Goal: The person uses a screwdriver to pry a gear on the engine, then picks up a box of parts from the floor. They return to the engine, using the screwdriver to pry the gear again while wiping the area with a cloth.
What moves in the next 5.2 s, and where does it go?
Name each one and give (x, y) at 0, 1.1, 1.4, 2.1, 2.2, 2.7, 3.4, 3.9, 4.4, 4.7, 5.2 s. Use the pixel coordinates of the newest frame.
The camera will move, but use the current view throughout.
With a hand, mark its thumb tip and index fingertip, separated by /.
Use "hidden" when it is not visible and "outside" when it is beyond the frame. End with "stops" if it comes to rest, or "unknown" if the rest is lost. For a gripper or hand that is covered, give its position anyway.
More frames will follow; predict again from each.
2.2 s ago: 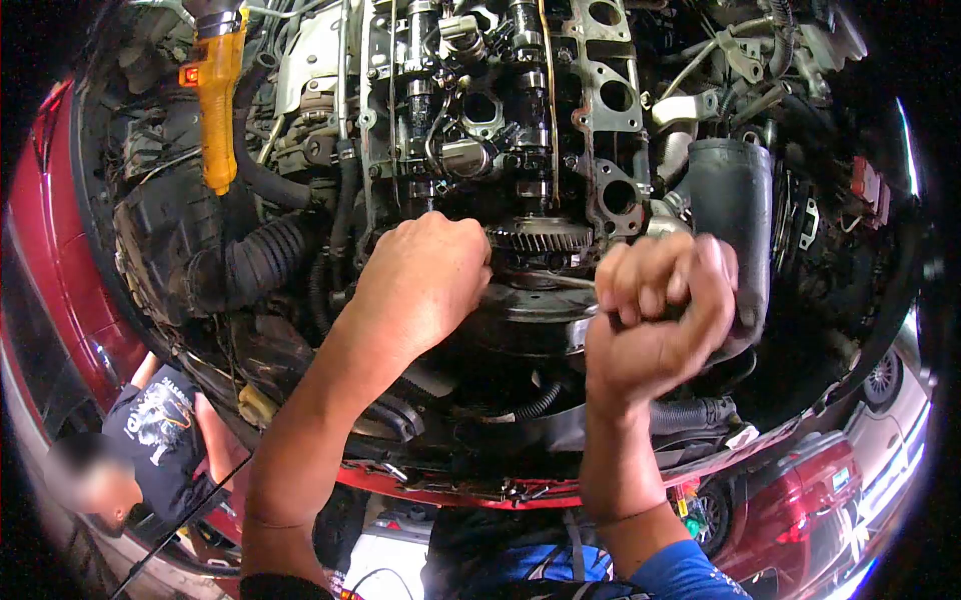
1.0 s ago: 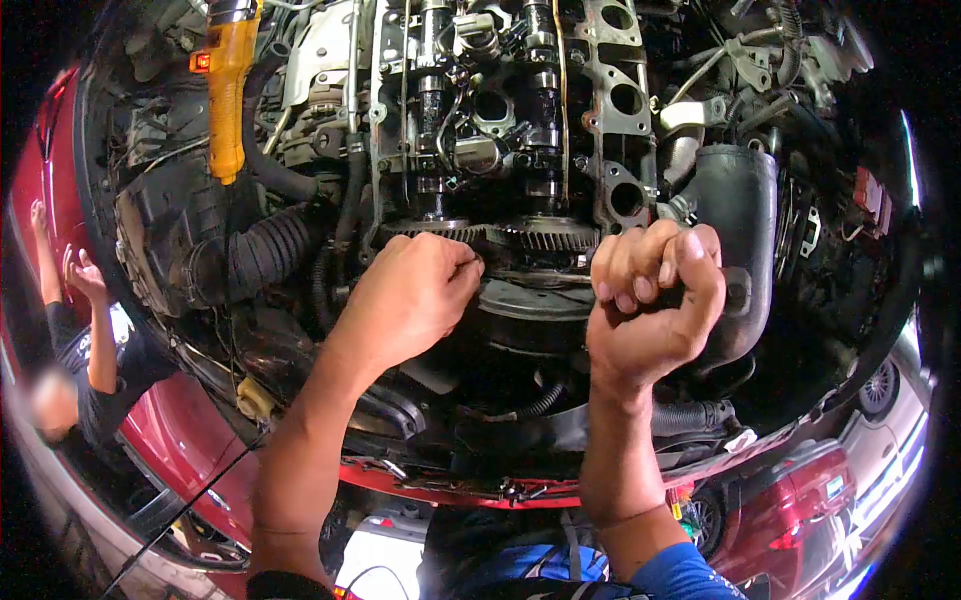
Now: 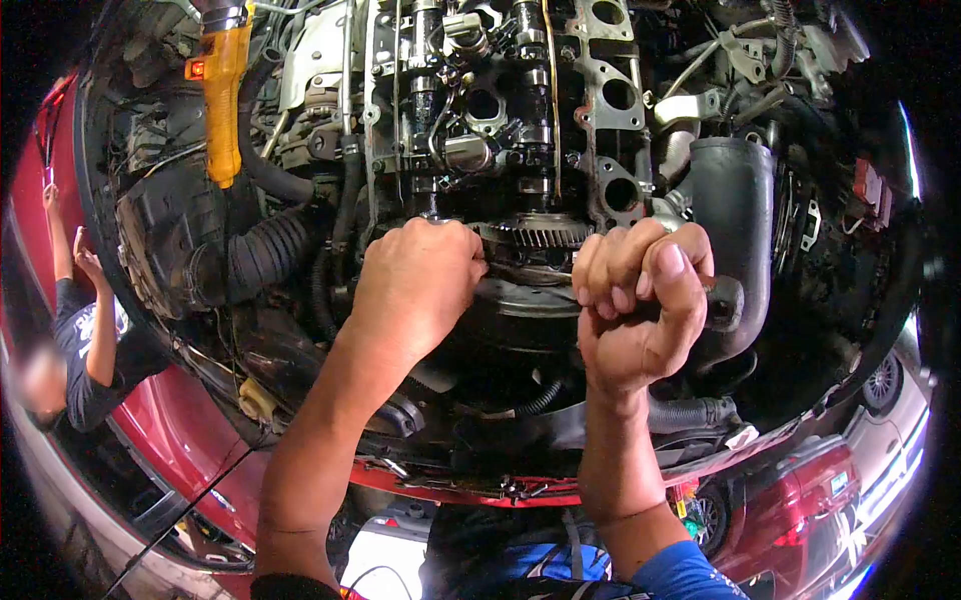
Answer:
dark-handled screwdriver: (619, 286) (615, 281) (622, 314) (621, 288) (620, 286) (624, 281) (635, 274) (610, 280) (578, 311) (564, 322) (614, 300)
left hand: (473, 265)/(465, 262) (469, 271)/(459, 262) (471, 265)/(465, 254) (472, 265)/(464, 268) (472, 265)/(464, 268) (479, 270)/(470, 259) (408, 301)/(396, 286) (367, 515)/(358, 510) (374, 507)/(368, 506) (340, 493)/(325, 485) (282, 418)/(244, 404)
right hand: (678, 250)/(651, 287) (697, 256)/(668, 288) (681, 324)/(653, 331) (681, 262)/(656, 294) (681, 259)/(657, 291) (705, 247)/(672, 284) (751, 251)/(705, 284) (756, 270)/(696, 300) (801, 364)/(688, 347) (790, 393)/(670, 347) (818, 374)/(705, 324)

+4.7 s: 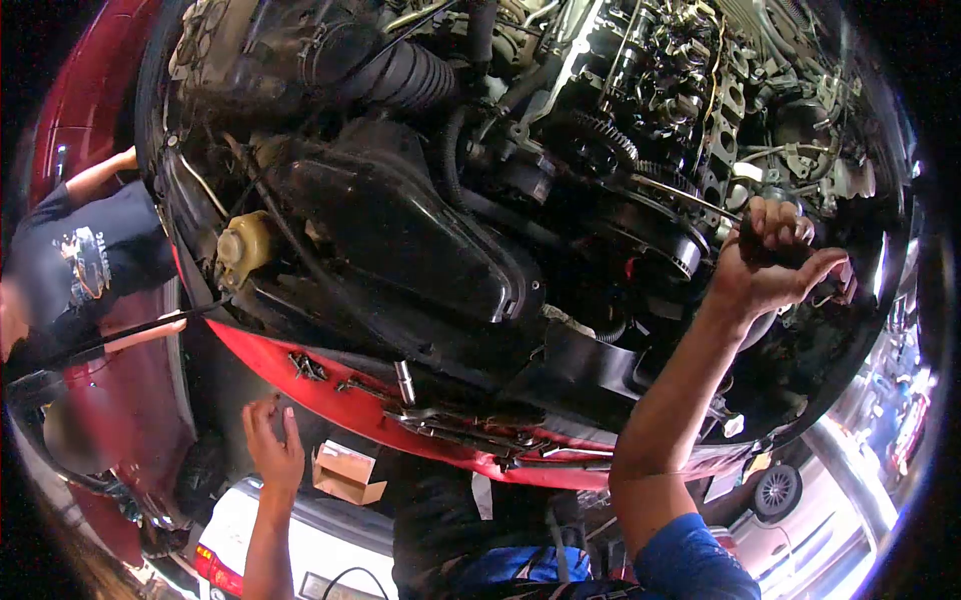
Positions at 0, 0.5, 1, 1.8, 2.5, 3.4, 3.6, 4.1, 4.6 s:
dark-handled screwdriver: (739, 222) (751, 228) (788, 225) (769, 245) (610, 438) (586, 449) stops
left hand: (288, 415)/(273, 397) (410, 207)/(393, 147) (334, 205)/(345, 210) (328, 290)/(281, 237) (327, 295)/(289, 247) (333, 305)/(297, 250) (336, 304)/(295, 251) (297, 283)/(276, 230) (308, 283)/(283, 234)
right hand: (850, 265)/(802, 239) (847, 288)/(810, 239) (847, 294)/(821, 234) (819, 237)/(806, 188) (663, 452)/(661, 435) (738, 440)/(751, 436) (736, 434)/(751, 430) (736, 439)/(746, 436) (734, 438)/(742, 435)

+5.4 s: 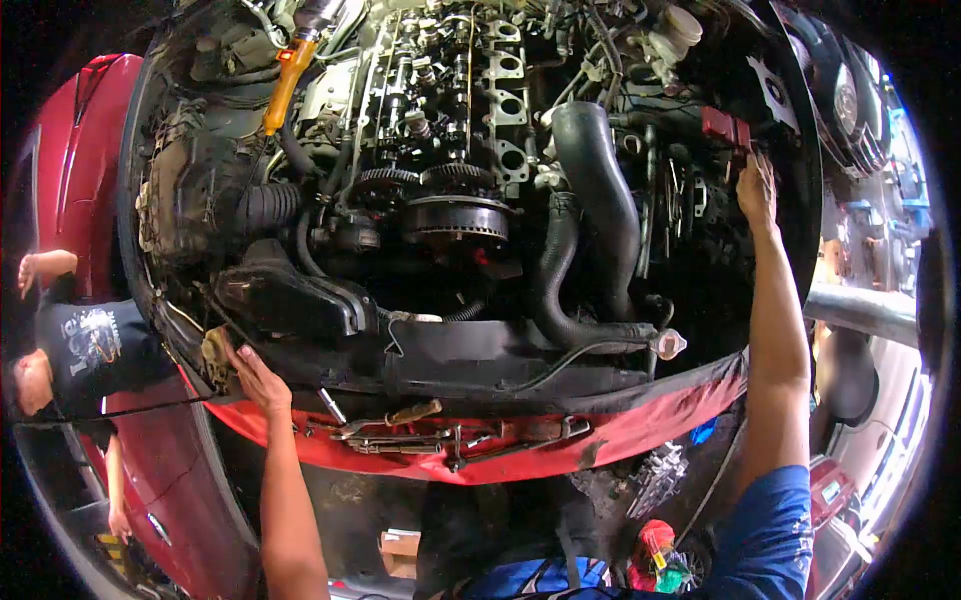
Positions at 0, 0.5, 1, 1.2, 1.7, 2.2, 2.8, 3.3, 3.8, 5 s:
stained red and black rag: (746, 183) (749, 182) (741, 315) (564, 386) (427, 456) (475, 430) (508, 150) outside (505, 15) (495, 18)
left hand: (241, 348)/(220, 331) (240, 348)/(218, 338) (262, 375)/(264, 347) (431, 421)/(440, 376) (441, 499)/(441, 442) (309, 400)/(310, 373) (232, 151)/(227, 171) (227, 155)/(222, 172) stops
right hand: (744, 166)/(748, 149) (761, 180)/(762, 177) (768, 315)/(771, 285) (647, 418)/(639, 379) (441, 486)/(460, 430) (514, 440)/(484, 354) (536, 126)/(528, 112) (507, 12)/outside (498, 30)/(488, 19) (497, 43)/(499, 43)

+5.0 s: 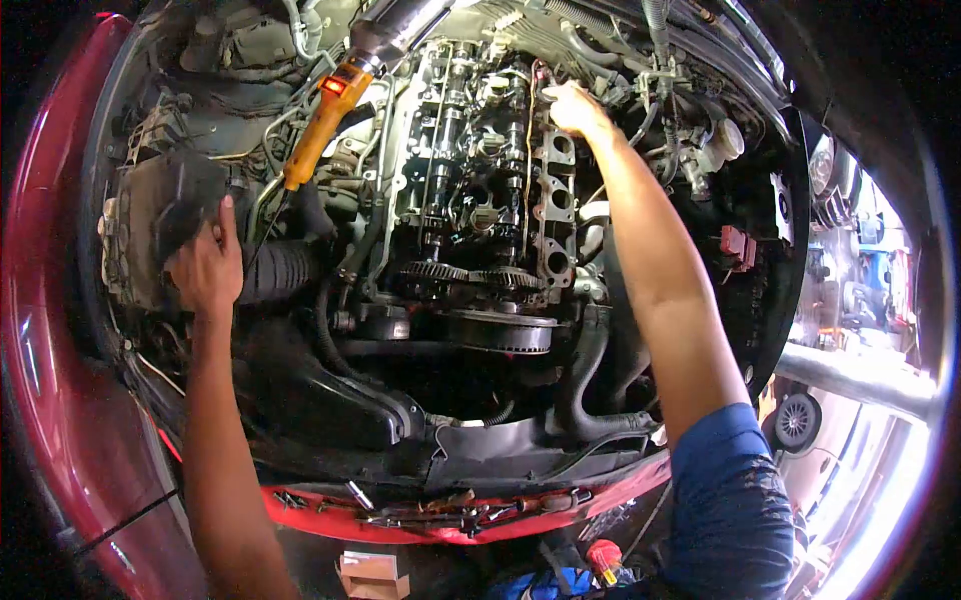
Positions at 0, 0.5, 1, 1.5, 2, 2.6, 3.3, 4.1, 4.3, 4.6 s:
stained red and black rag: (556, 85) (564, 117) (581, 166) (559, 172) (574, 165) (562, 203) (604, 211) (609, 249) (612, 253) (591, 180)
right hand: (548, 112)/(547, 111) (542, 119)/(547, 131) (576, 175)/(564, 160) (550, 162)/(561, 182) (587, 182)/(566, 154) (555, 235)/(543, 200) (612, 250)/(597, 217) (593, 277)/(583, 252) (582, 304)/(574, 283) (610, 211)/(598, 165)

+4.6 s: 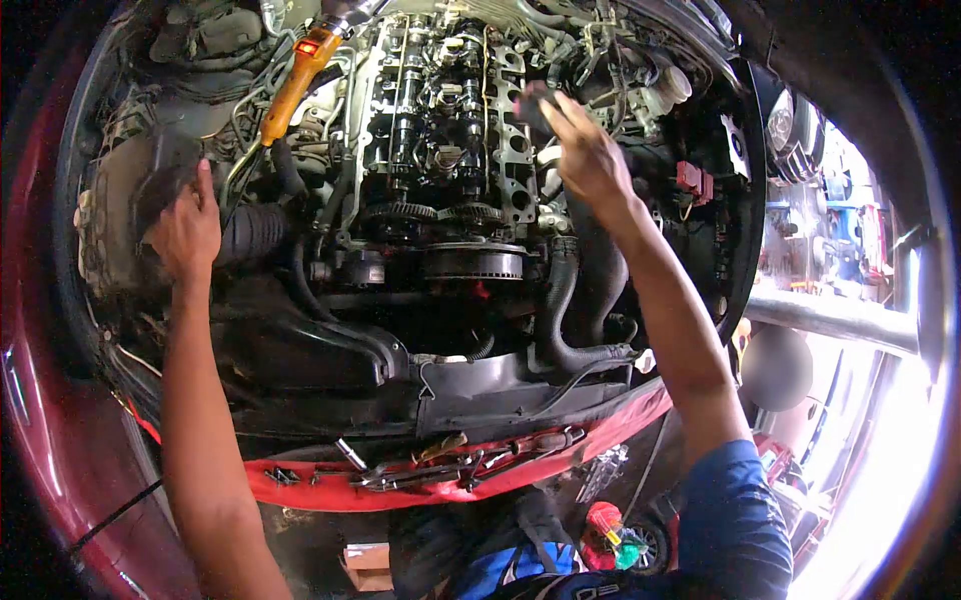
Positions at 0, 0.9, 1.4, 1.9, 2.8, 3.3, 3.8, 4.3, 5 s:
stained red and black rag: (544, 114) (522, 147) (518, 152) (511, 103) (538, 207) (532, 209) (519, 224) (527, 220) (529, 221)
left hand: (208, 166)/(197, 196) (210, 167)/(198, 196) (224, 177)/(205, 195) stops
right hand: (564, 141)/(549, 100) (520, 172)/(501, 145) (528, 187)/(503, 159) (518, 128)/(501, 99) (570, 238)/(534, 227) (548, 249)/(525, 240) (528, 248)/(525, 251) (526, 241)/(539, 241) (532, 242)/(530, 224)

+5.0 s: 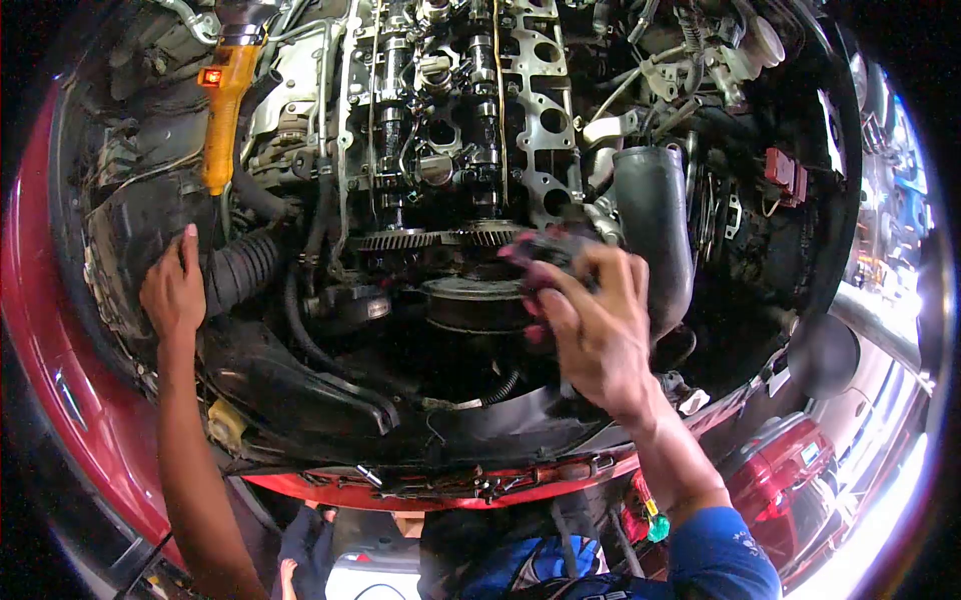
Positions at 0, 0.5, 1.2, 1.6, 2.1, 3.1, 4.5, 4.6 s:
dark-handled screwdriver: (553, 474) (553, 474) (553, 474) (555, 472) (557, 470) (756, 342) (618, 291) (619, 288)
stained red and black rag: (553, 267) (534, 274) (630, 436) (536, 477) (502, 450) (477, 207) (564, 231) (560, 230)
left hand: (189, 230)/(184, 238) (191, 229)/(182, 242) (169, 265)/(162, 239) (515, 474)/(519, 444) (478, 459)/(466, 433) (360, 239)/(368, 195) (533, 264)/(544, 232) (532, 263)/(541, 232)
right hand: (554, 298)/(553, 272) (537, 271)/(532, 272) (675, 450)/(676, 401) (581, 477)/(580, 438) (573, 492)/(576, 472) (841, 406)/(825, 385) (614, 293)/(627, 307) (683, 272)/(676, 281)

